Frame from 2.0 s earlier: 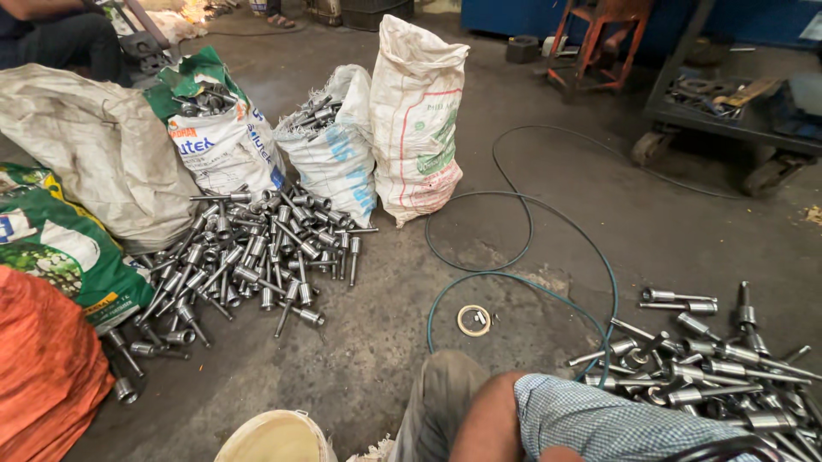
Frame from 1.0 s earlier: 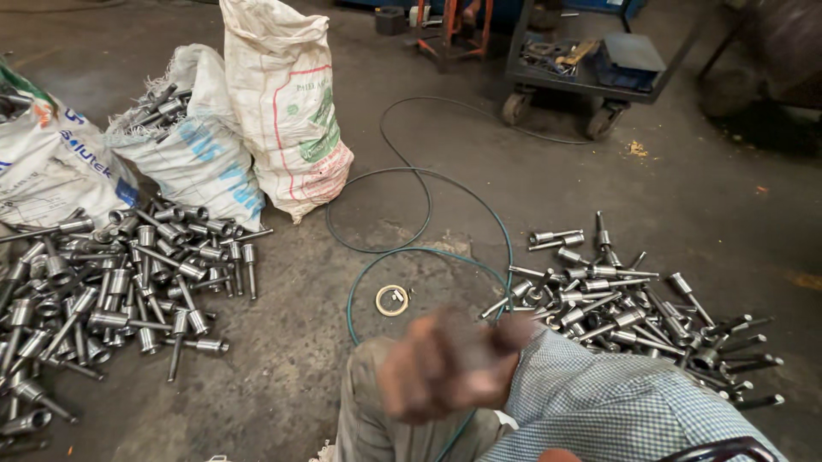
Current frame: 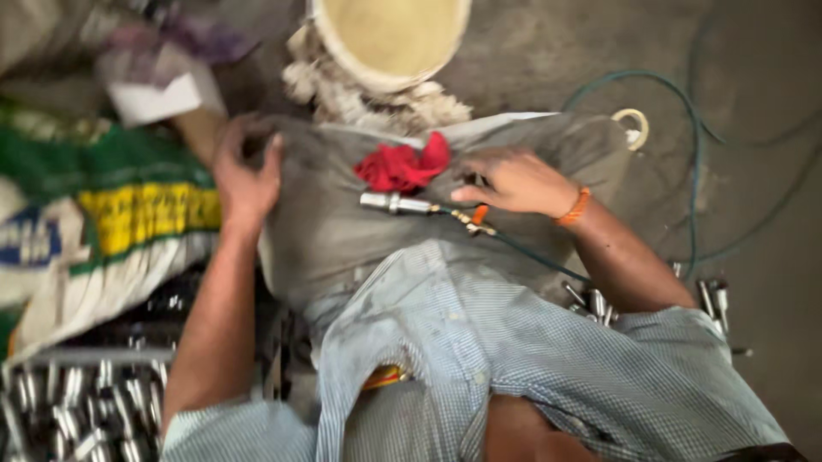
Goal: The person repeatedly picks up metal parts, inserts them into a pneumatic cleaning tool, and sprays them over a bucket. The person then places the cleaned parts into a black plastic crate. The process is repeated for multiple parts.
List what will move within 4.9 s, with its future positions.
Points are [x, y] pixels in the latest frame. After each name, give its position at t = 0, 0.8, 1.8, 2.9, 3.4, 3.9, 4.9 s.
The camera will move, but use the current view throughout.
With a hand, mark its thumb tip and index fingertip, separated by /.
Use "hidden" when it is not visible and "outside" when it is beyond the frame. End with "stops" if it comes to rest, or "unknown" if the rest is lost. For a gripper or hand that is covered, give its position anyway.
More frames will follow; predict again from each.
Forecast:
steel pneumatic tool with orange valve and hose: [403, 204] [407, 195] [338, 121] [430, 135] [425, 117] [433, 150] [495, 127]
steel socket part with long stem: hidden hidden hidden [375, 60] [371, 40] [358, 78] [468, 36]
left hand: [277, 147]/[262, 133] [186, 390]/[179, 385] outside [432, 91]/[432, 74] [317, 2]/outside outside [474, 88]/[417, 9]
right hand: [458, 202]/[460, 180] [424, 206]/[432, 184] [347, 139]/[351, 147] [401, 169]/[386, 126] [399, 156]/[385, 120] [423, 195]/[401, 164] [448, 125]/[440, 98]

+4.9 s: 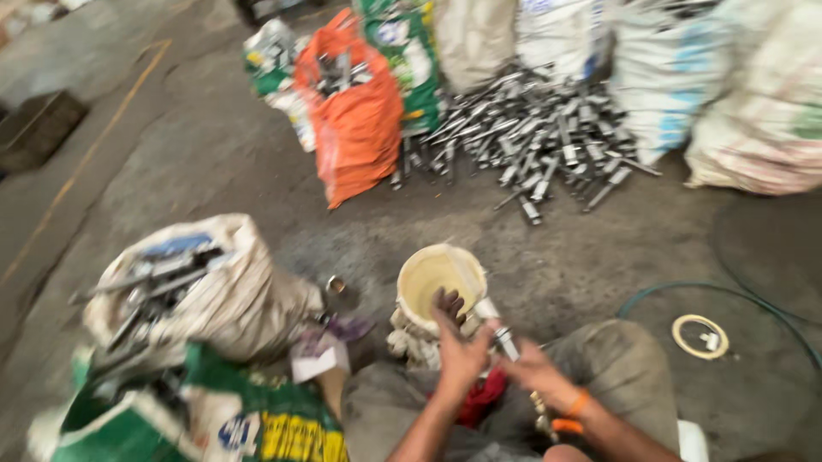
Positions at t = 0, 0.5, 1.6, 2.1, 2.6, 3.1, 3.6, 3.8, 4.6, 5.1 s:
steel pneumatic tool with orange valve and hose: [506, 341] [547, 314] [521, 375] [511, 352] [504, 344] [510, 329] [504, 307] [501, 301] [489, 302] [480, 329]
steel socket part with long stem: [479, 296] [551, 268] [491, 322] [474, 316] [468, 314] [470, 310] [464, 300] [463, 297] [455, 297] [443, 297]
left hand: [493, 323]/[448, 291] [554, 371]/[543, 366] [505, 351]/[534, 354] [490, 332]/[521, 335] [489, 331]/[520, 333] [489, 328]/[519, 324] [490, 325]/[505, 306] [491, 323]/[509, 309] [496, 326]/[527, 330] [444, 303]/[479, 304]
right hand: [479, 347]/[475, 334] [521, 304]/[529, 318] [528, 417]/[534, 373] [525, 384]/[514, 353] [508, 381]/[499, 337] [527, 332]/[519, 323] [535, 295]/[512, 303] [534, 287]/[512, 298] [504, 287]/[499, 297] [494, 353]/[498, 320]

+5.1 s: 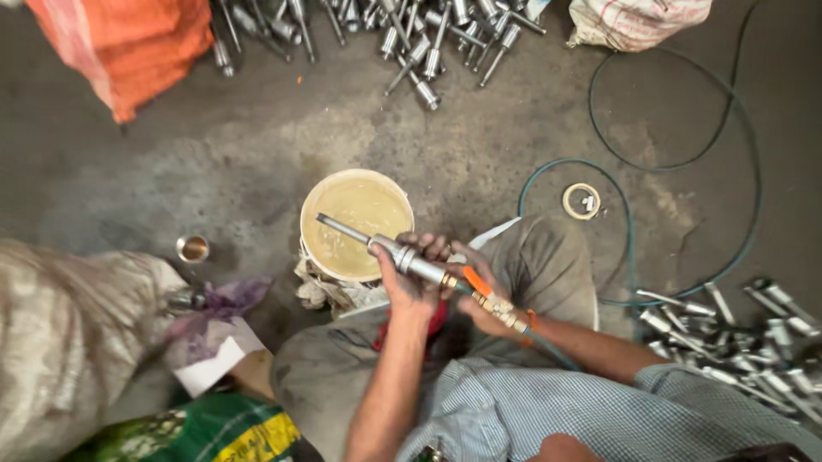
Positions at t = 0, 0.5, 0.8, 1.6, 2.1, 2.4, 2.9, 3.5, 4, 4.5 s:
steel pneumatic tool with orange valve and hose: [426, 269] [399, 267] [484, 270] [454, 214] [439, 247] [443, 239] [441, 223] [440, 190] [437, 186] [463, 178]
steel socket part with long stem: [371, 243] [327, 225] [436, 198] [428, 169] [411, 210] [435, 195] [457, 167] [445, 82] outside hidden
left hand: [371, 246]/[413, 235] [339, 231]/[373, 220] [462, 248]/[469, 215] [435, 190]/[396, 165] [400, 175]/[369, 158] [423, 160]/[398, 135] [450, 120]/[431, 112] [453, 32]/[432, 58] outside [424, 224]/[421, 200]
right hand: [456, 300]/[446, 256] [466, 279]/[463, 258] [499, 278]/[456, 298] [436, 228]/[426, 200] [429, 273]/[410, 244] [429, 263]/[412, 236] [429, 240]/[413, 214] [427, 202]/[432, 195] [426, 198]/[423, 181] [435, 189]/[442, 186]

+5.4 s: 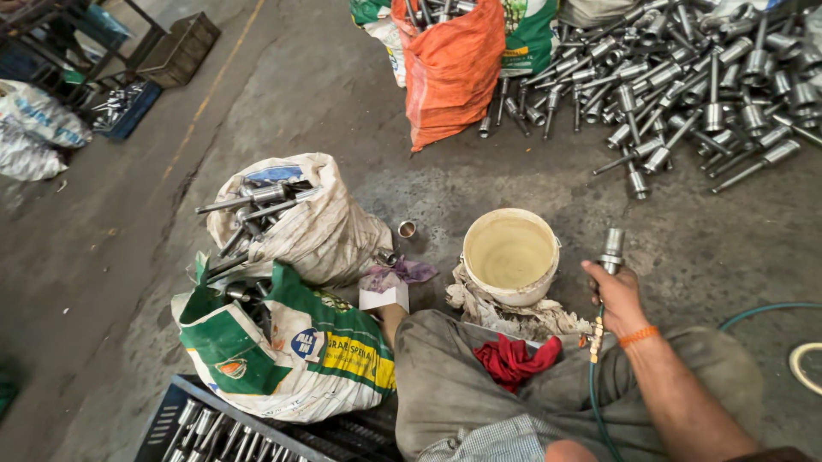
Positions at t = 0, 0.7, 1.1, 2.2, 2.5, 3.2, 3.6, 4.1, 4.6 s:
steel pneumatic tool with orange valve and hose: [611, 255] [614, 255] [593, 253] [544, 335] [547, 323] [581, 294] [598, 282] [615, 322] [606, 362]
steel socket part with long stem: hidden hidden hidden [535, 288] [530, 274] [565, 240] [601, 231] [606, 271] [584, 303]
left hand: [322, 384]/[323, 377] [323, 327]/[315, 317] [328, 342]/[313, 330] [499, 269]/[533, 231] [514, 253]/[503, 220] [538, 312]/[517, 278] [601, 379]/[595, 356] [587, 327]/[594, 320] [596, 326]/[618, 354]
right hand: [580, 256]/[590, 260] [585, 259]/[593, 265] [571, 268]/[571, 266] [531, 362]/[531, 350] [534, 343]/[528, 321] [562, 315]/[565, 309] [574, 291]/[581, 293] [601, 340]/[599, 348] [618, 370]/[614, 354]

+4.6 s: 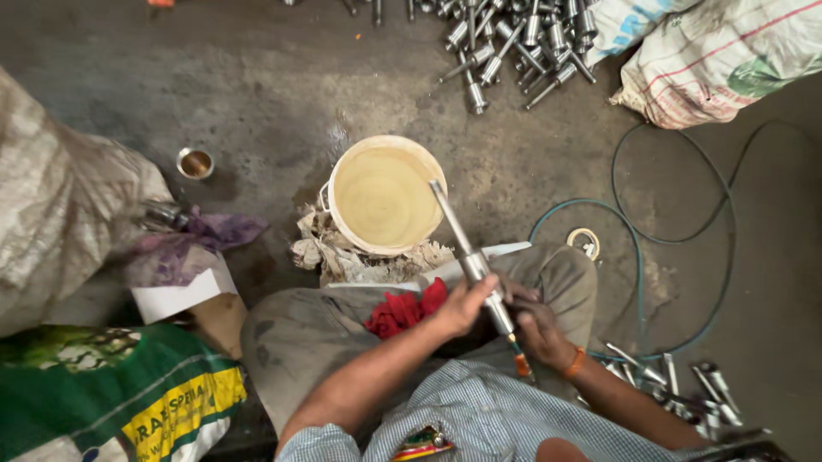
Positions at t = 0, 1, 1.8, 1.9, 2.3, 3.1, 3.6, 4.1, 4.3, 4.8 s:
steel pneumatic tool with orange valve and hose: [497, 308] [471, 284] [472, 269] [474, 261] [482, 239] [452, 207] [432, 202] [440, 204] [465, 225] [457, 270]
steel socket part with long stem: [467, 250] [424, 238] [418, 229] [420, 227] [424, 216] [397, 197] [384, 196] [392, 193] [410, 196] [419, 213]
left hand: [492, 279]/[506, 298] [443, 252]/[478, 264] [432, 241]/[483, 247] [436, 240]/[482, 243] [453, 244]/[477, 232] [434, 231]/[457, 210] [421, 223]/[443, 201] [423, 225]/[453, 207] [422, 225]/[460, 214] [416, 218]/[446, 231]
right hand: [507, 313]/[497, 296] [483, 332]/[473, 276] [493, 305]/[481, 261] [499, 288]/[487, 255] [530, 237]/[486, 236] [504, 203]/[469, 213] [467, 195]/[448, 200] [476, 203]/[458, 208] [501, 241]/[473, 238] [500, 310]/[517, 300]

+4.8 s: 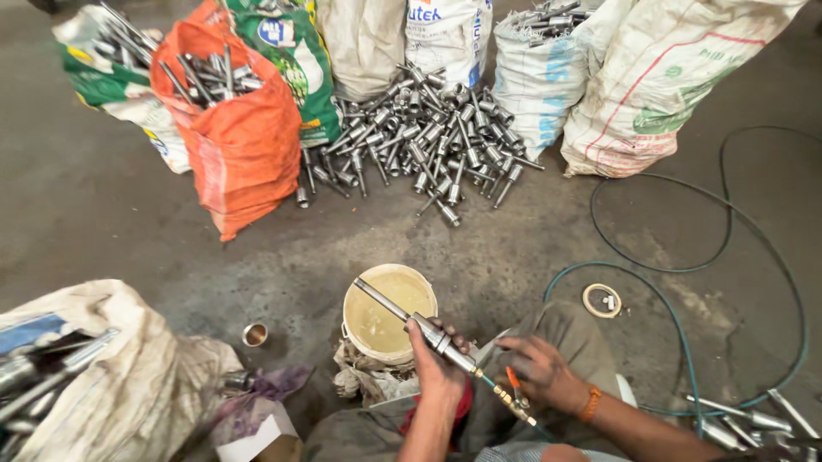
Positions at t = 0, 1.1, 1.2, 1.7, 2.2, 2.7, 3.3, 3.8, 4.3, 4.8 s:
steel pneumatic tool with orange valve and hose: [455, 355] [440, 348] [446, 333] [446, 333] [452, 330] [455, 323] [429, 341] [426, 344] [463, 309] [509, 335]
steel socket part with long stem: [408, 318] [416, 312] [428, 297] [431, 292] [441, 286] [460, 260] [484, 217] hidden hidden hidden
left hand: [407, 323]/[436, 326] [432, 316]/[420, 310] [429, 320]/[406, 307] [434, 312]/[397, 287] [432, 257]/[419, 246] [444, 219]/[434, 216] [486, 199]/[480, 193] [419, 203]/[420, 199] outside outside
right hand: [503, 380]/[511, 365] [442, 367]/[437, 339] [444, 352]/[441, 327] [442, 350]/[442, 327] [444, 347]/[436, 321] [450, 341]/[443, 318] [439, 362]/[431, 336] [436, 364]/[430, 337] [455, 333]/[462, 331] [489, 322]/[498, 327]

